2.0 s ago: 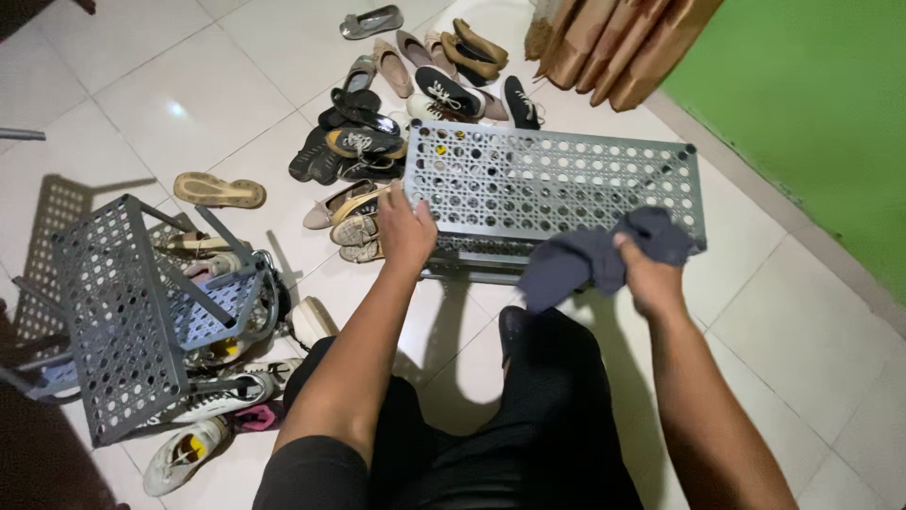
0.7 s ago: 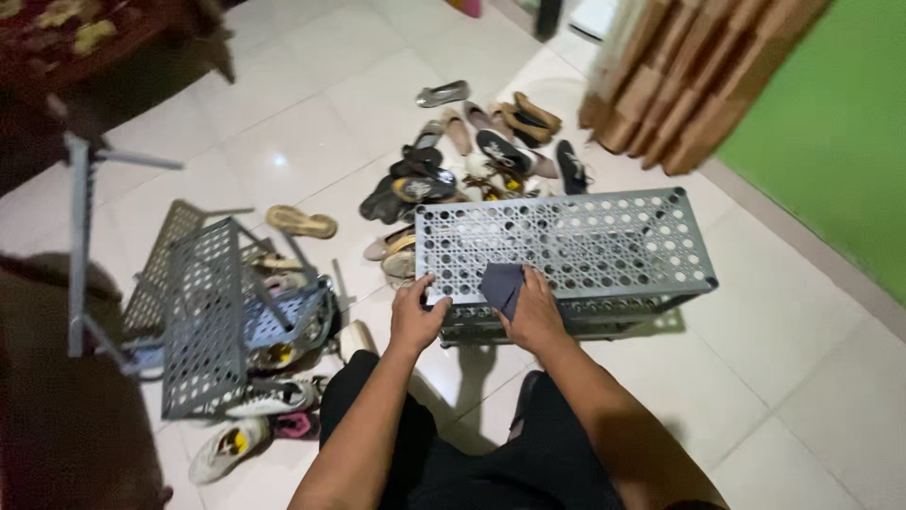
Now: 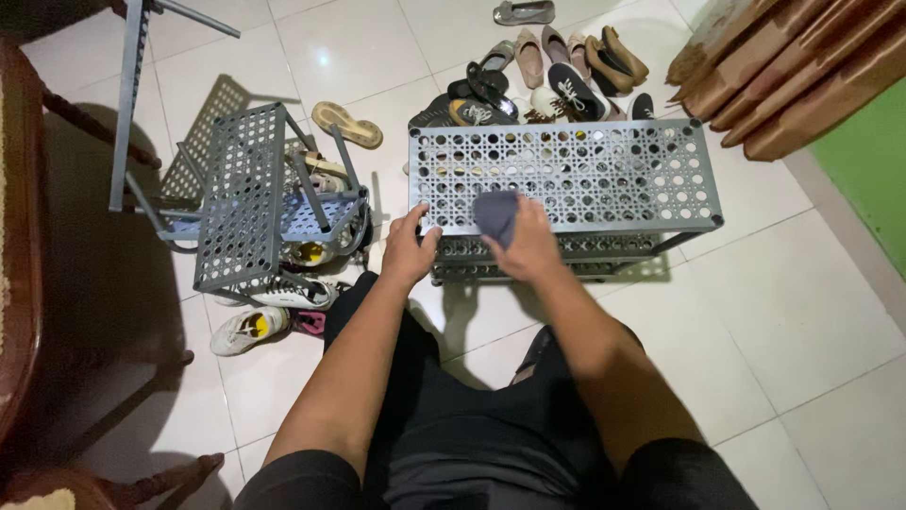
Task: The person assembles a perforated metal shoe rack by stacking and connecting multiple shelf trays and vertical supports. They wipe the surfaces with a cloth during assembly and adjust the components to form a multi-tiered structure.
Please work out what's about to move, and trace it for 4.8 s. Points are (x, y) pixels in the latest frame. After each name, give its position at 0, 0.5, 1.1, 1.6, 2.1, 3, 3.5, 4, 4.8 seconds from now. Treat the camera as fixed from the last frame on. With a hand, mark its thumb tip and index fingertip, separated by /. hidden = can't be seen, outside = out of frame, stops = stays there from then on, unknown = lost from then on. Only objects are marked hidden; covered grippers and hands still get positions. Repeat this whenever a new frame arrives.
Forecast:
dark blue-gray cloth: (495, 215) (577, 194) (518, 202) (509, 195) (511, 199) (548, 209) (765, 250) (486, 316) (749, 175)
gray perforated shelf tray with legs: (241, 198) (241, 198) (241, 198) (218, 193) (201, 184) (153, 151) (466, 259) (548, 284) (471, 271)
left hand: (438, 232)/(425, 206) (436, 224)/(422, 199) (333, 247)/(338, 246) (231, 269)/(243, 272) (218, 230)/(218, 227) (136, 332)/(111, 283) (300, 375)/(317, 325) (390, 363)/(401, 343) (345, 351)/(360, 323)
right hand: (489, 238)/(524, 195) (551, 215)/(579, 189) (505, 227)/(517, 201) (499, 218)/(494, 188) (500, 221)/(496, 195) (546, 226)/(550, 201) (708, 271)/(750, 239) (495, 339)/(497, 280) (700, 203)/(705, 178)

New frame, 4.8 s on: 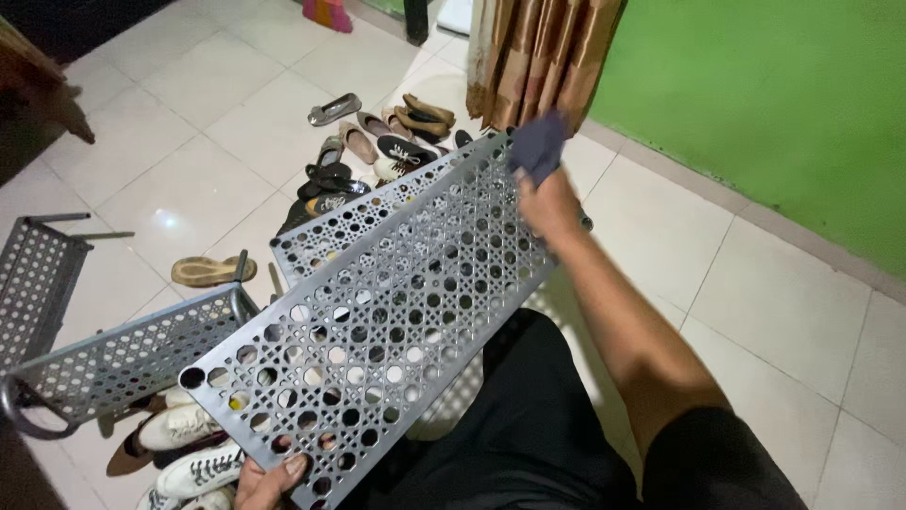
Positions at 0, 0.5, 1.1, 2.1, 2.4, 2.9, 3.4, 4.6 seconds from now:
dark blue-gray cloth: (538, 146) (505, 205) (336, 298) (387, 352) (584, 153) (546, 108) (477, 146) (406, 221)
gray perforated shelf tray with legs: (389, 319) (368, 312) (401, 278) (358, 291) (309, 305) (309, 264) (277, 252) (196, 300)
left hand: (298, 451)/(303, 417) (286, 456)/(290, 411) (323, 407)/(329, 385) (276, 439)/(281, 401) (191, 484)/(186, 419) (149, 477)/(175, 449) (213, 455)/(136, 417) (112, 409)/(102, 394)
right hand: (520, 178)/(515, 161) (479, 227)/(500, 197) (349, 327)/(313, 280) (422, 350)/(411, 337) (580, 174)/(573, 146) (512, 124)/(504, 100) (432, 184)/(435, 169) (397, 255)/(391, 239)

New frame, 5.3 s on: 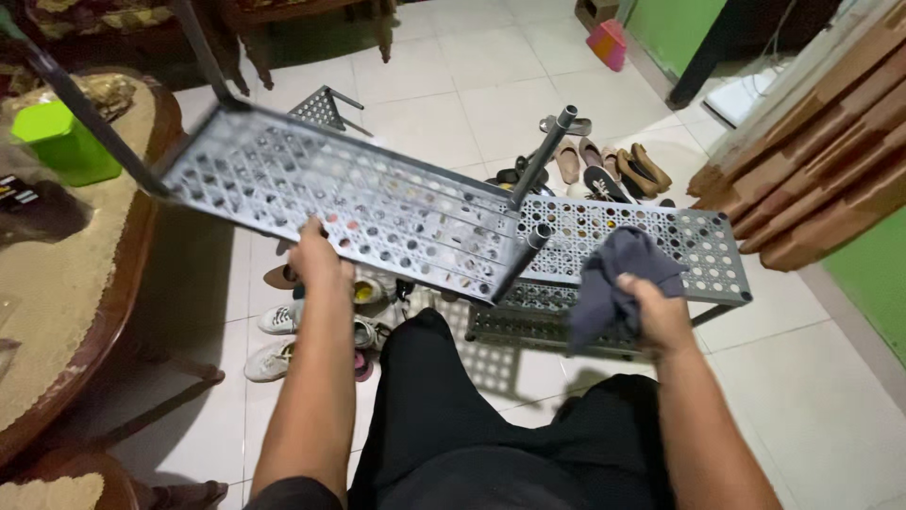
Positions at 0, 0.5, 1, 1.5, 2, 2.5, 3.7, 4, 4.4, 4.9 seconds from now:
dark blue-gray cloth: (620, 280) (569, 330) (634, 267) (738, 274) (487, 309) (560, 298) (545, 195) (469, 269) (539, 372) (532, 340)
gray perforated shelf tray with legs: (340, 201) (387, 243) (403, 273) (382, 274) (452, 263) (494, 269) (529, 280) (490, 269) (448, 253) (394, 209)
left hand: (316, 215)/(322, 214) (363, 253)/(367, 249) (371, 274)/(375, 271) (364, 280)/(364, 279) (420, 266)/(432, 265) (479, 298)/(481, 281) (512, 316)/(521, 296) (482, 304)/(483, 285) (439, 290)/(429, 269) (394, 272)/(379, 249)
right hand: (626, 275)/(622, 257) (548, 341)/(540, 325) (586, 277)/(595, 268) (699, 267)/(707, 253) (496, 364)/(481, 324) (563, 307)/(559, 290) (566, 206)/(571, 182) (499, 298)/(486, 279) (577, 410)/(562, 396) (568, 373)/(554, 356)

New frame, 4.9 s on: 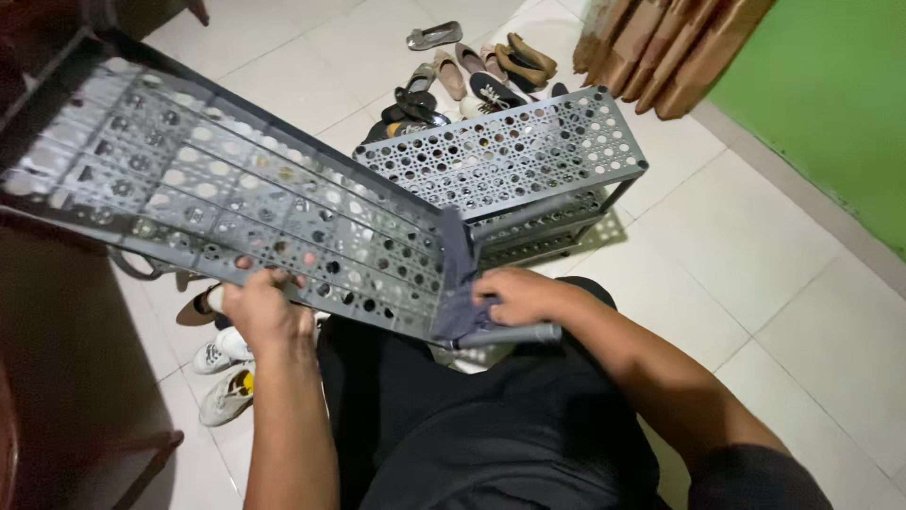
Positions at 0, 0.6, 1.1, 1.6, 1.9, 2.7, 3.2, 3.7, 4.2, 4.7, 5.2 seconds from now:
dark blue-gray cloth: (459, 283) (579, 260) (485, 259) (562, 164) (544, 160) (538, 164) (539, 171) (540, 173) (550, 169) (555, 170) (545, 171)
gray perforated shelf tray with legs: (248, 205) (193, 116) (453, 145) (488, 69) (486, 70) (477, 84) (479, 85) (479, 89) (482, 89) (487, 88) (480, 83)
left hand: (278, 273)/(249, 256) (216, 198)/(198, 142) (470, 186)/(481, 134) (257, 172)/(199, 148) (251, 156)/(278, 157) (263, 162)/(283, 167) (258, 164)/(278, 165) (253, 167)/(271, 166) (262, 172)/(281, 176) (273, 177)/(291, 180) (274, 171)/(291, 175)
right hand: (502, 302)/(484, 291) (596, 250)/(579, 239) (516, 166)/(505, 152) (613, 79)/(593, 99) (586, 83)/(577, 97) (573, 93)/(562, 108) (575, 97)/(563, 111) (574, 98)/(566, 119) (585, 89)/(571, 114) (592, 94)/(571, 110) (585, 99)/(569, 112)

